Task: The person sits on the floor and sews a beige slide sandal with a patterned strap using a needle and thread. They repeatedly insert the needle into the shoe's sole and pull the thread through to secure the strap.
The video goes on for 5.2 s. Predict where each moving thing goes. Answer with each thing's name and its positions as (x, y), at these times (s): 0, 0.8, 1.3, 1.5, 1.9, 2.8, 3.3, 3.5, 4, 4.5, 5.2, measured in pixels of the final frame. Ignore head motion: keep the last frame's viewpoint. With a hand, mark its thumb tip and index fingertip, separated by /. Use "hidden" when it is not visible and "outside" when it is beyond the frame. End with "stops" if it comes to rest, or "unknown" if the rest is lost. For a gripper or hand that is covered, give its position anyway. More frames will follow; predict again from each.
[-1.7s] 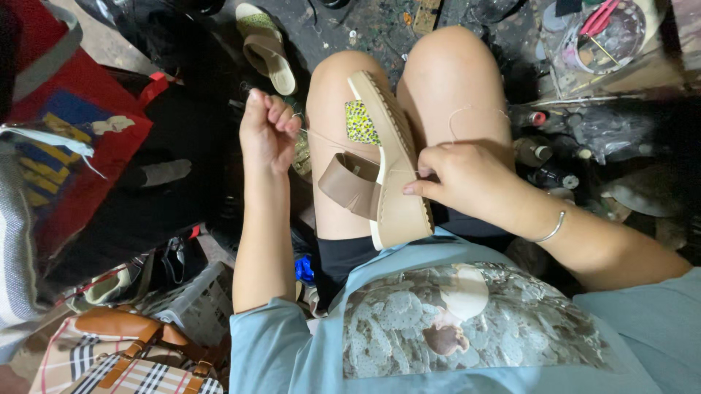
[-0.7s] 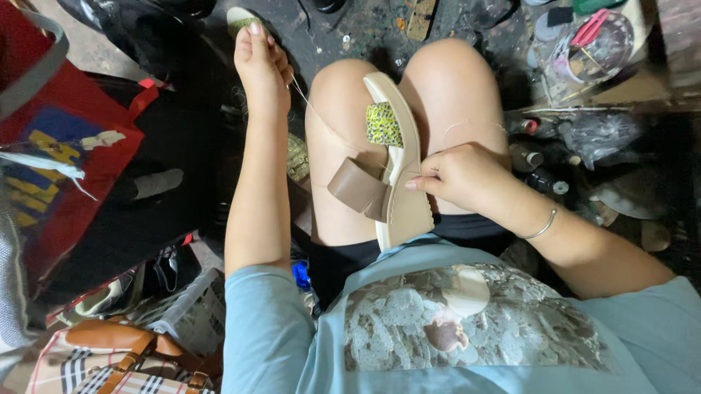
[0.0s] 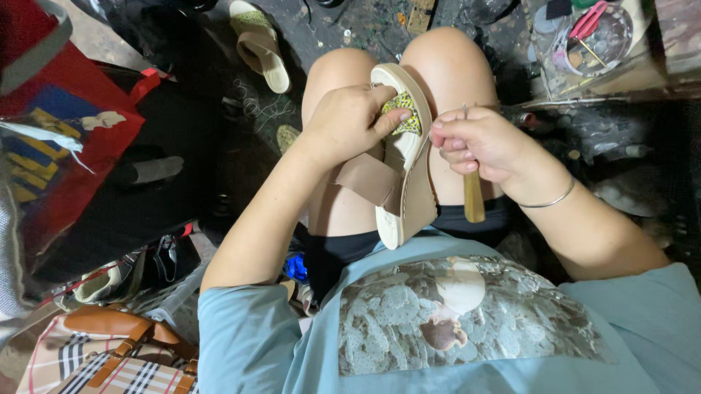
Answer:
beige wedge sandal with patterned strap: (400, 159) (390, 148) (391, 143) (390, 148) (389, 146) (393, 165) (391, 163) stops
wooden-handled stitching awl: (472, 186) (462, 212) (460, 212) (496, 200) (493, 147) (448, 167) (454, 173) (455, 174) (455, 173) (455, 172) (441, 170)
thin beige sewing thread: (430, 137) (448, 117) (448, 115) (422, 150) (447, 125) (456, 129) (446, 137) (445, 136) (446, 136) (445, 134) (450, 126)
left hand: (409, 117)/(385, 110) (337, 104)/(331, 100) (350, 81)/(341, 82) (312, 107)/(304, 93) (340, 162)/(344, 156) (400, 186)/(394, 164) (393, 183)/(387, 159) (391, 182)/(386, 159) (391, 180)/(385, 155) (391, 180)/(385, 155) (386, 177)/(382, 156)
right hand: (438, 127)/(445, 140) (405, 161)/(429, 161) (408, 156)/(430, 159) (444, 164)/(447, 143) (509, 115)/(542, 103) (461, 182)/(439, 166) (464, 189)/(441, 178) (463, 191)/(442, 181) (462, 191)/(441, 180) (463, 190)/(441, 180) (452, 189)/(428, 174)

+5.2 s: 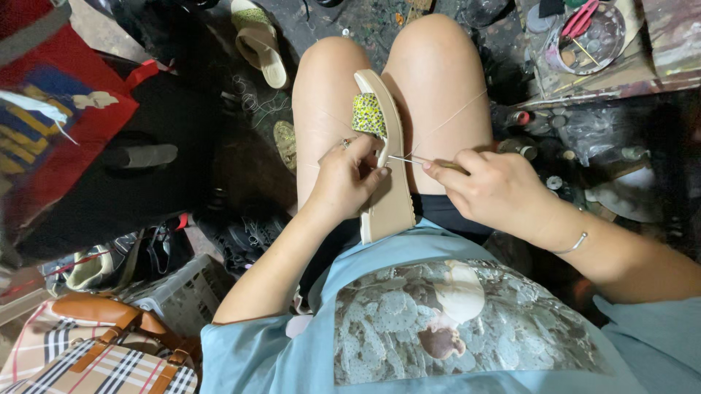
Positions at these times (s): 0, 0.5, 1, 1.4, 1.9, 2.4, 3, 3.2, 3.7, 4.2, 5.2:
beige wedge sandal with patterned strap: (383, 156) (382, 157) (384, 156) (390, 155) stops
wooden-handled stitching awl: (440, 164) (428, 160) (417, 155) (460, 163) (457, 159) (476, 167) (477, 171) (476, 167) (490, 176) (531, 172) (460, 151)
thin beige sewing thread: (449, 119) (448, 120) (453, 115) (459, 111) (460, 110) (463, 109) (461, 107) (459, 105) (458, 105) (418, 143) (445, 116)
left hand: (383, 172)/(379, 150) (381, 170)/(376, 153) (376, 159)/(373, 142) (373, 151)/(377, 145) (355, 140)/(358, 146) (368, 131)/(368, 136) (380, 154)/(384, 142) (375, 154)/(392, 132) (377, 151)/(395, 126) (383, 145)/(388, 131) (347, 126)/(342, 126)
right hand: (451, 184)/(426, 169) (436, 178)/(414, 164) (428, 171)/(408, 158) (406, 159)/(416, 156) (407, 157)/(415, 155) (412, 156)/(411, 153) (410, 156)/(410, 153) (413, 156)/(414, 153) (415, 157)/(413, 155) (441, 149)/(447, 153) (417, 156)/(420, 153)

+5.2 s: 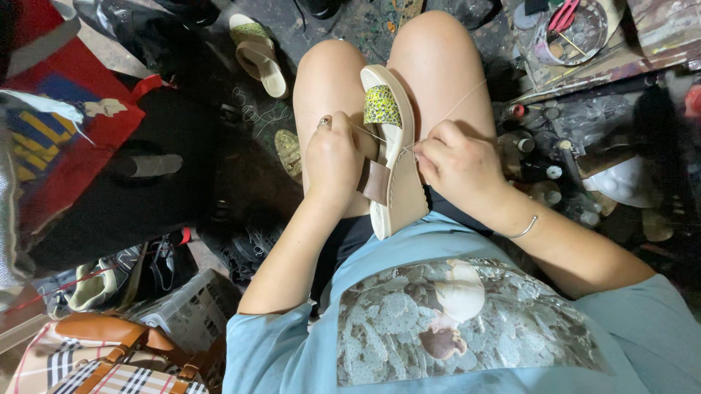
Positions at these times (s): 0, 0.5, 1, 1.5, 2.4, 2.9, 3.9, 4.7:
wooden-handled stitching awl: (460, 150) (504, 140) (500, 134) (495, 129) (490, 137) (491, 138) (450, 148) (451, 152)
thin beige sewing thread: (444, 117) (442, 117) (437, 138) (372, 146) (365, 120) (366, 130) (330, 120) (330, 120)
left hand: (348, 131)/(343, 131) (349, 130)/(345, 131) (350, 120)/(341, 125) (343, 115)/(341, 116) (335, 96)/(325, 113) (343, 103)/(330, 111) (390, 162)/(380, 140) (388, 162)/(379, 139)
right hand: (417, 157)/(421, 153) (420, 151)/(428, 153) (508, 125)/(512, 107) (420, 141)/(427, 134) (410, 142)/(413, 143) (409, 147)/(414, 141) (454, 155)/(422, 147) (455, 162)/(424, 149)

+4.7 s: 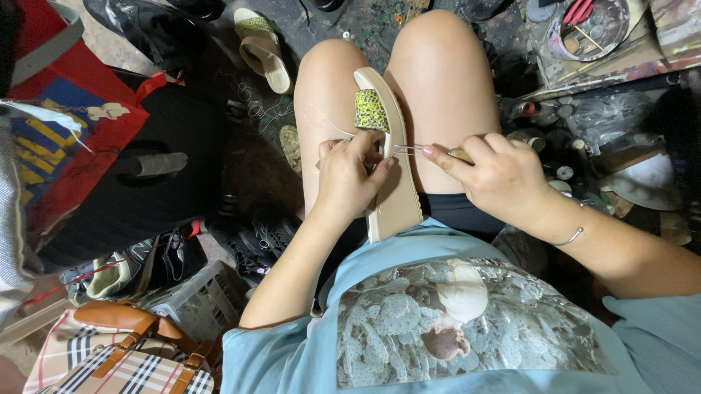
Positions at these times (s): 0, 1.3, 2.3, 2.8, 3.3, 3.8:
wooden-handled stitching awl: (453, 153) (480, 141) (473, 141) (473, 143) (480, 143) (505, 154)
thin beige sewing thread: (331, 120) (324, 114) (316, 107) (318, 107) (323, 102) (324, 101)
left hand: (389, 163)/(381, 140) (368, 147)/(371, 139) (363, 144)/(359, 149) (377, 141)/(384, 132) (374, 146)/(378, 131) (377, 148)/(381, 140)
right hand: (458, 164)/(426, 150) (424, 159)/(422, 147) (417, 148)/(423, 148) (421, 150)/(419, 146) (425, 148)/(426, 144) (426, 147)/(420, 140)

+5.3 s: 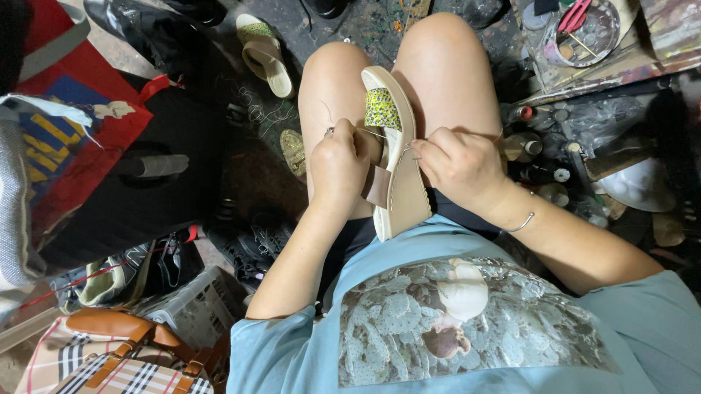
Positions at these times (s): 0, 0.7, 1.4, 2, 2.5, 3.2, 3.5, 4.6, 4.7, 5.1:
wooden-handled stitching awl: (471, 148) (486, 138) (501, 128) (494, 134) (477, 138) (451, 144) (458, 145) (453, 149) (442, 147) (429, 144)
thin beige sewing thread: (372, 135) (441, 138) (385, 141) (368, 117) (423, 130) (342, 123) (335, 121) (341, 125) (343, 125) (350, 131)
left hand: (359, 133)/(350, 141) (357, 129)/(348, 136) (367, 148)/(370, 137) (343, 108)/(335, 113) (336, 128)/(333, 118) (396, 165)/(382, 144) (392, 167)/(378, 145) (390, 166)/(380, 140) (389, 166)/(381, 140) (396, 160)/(385, 150)
right hand: (420, 155)/(416, 148) (507, 115)/(509, 94) (417, 126)/(422, 122) (412, 128)/(419, 128) (455, 139)/(450, 115) (471, 158)/(435, 142) (458, 154)/(436, 146) (467, 166)/(431, 145) (465, 165)/(433, 141) (442, 161)/(414, 141)

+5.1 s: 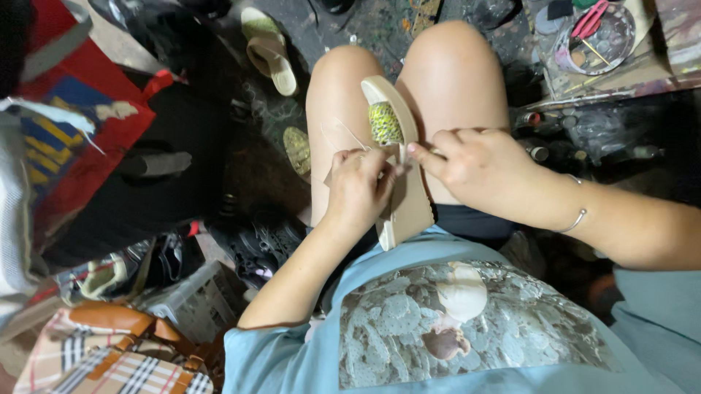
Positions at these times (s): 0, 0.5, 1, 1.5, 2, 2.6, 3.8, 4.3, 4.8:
wooden-handled stitching awl: (432, 150) (415, 145) (411, 142) (407, 139) (406, 138) (407, 140) (504, 158) (511, 162) (577, 170)
thin beige sewing thread: (353, 135) (340, 125) (334, 126) (337, 122) (334, 120) (329, 118) (325, 131) (329, 133) (442, 139)
left hand: (398, 165)/(388, 154) (386, 162)/(383, 160) (376, 152)/(378, 150) (391, 141)/(391, 136) (361, 143)/(363, 136) (384, 153)/(378, 151) (383, 146)/(389, 132) (391, 148)/(389, 132) (396, 145)/(392, 141)
right hand: (444, 167)/(417, 147) (424, 152)/(432, 148) (427, 154)/(432, 150) (433, 154)/(426, 151) (434, 153)/(426, 150) (425, 152)/(430, 148) (431, 149)/(431, 145) (430, 151)/(427, 148) (480, 146)/(483, 146)

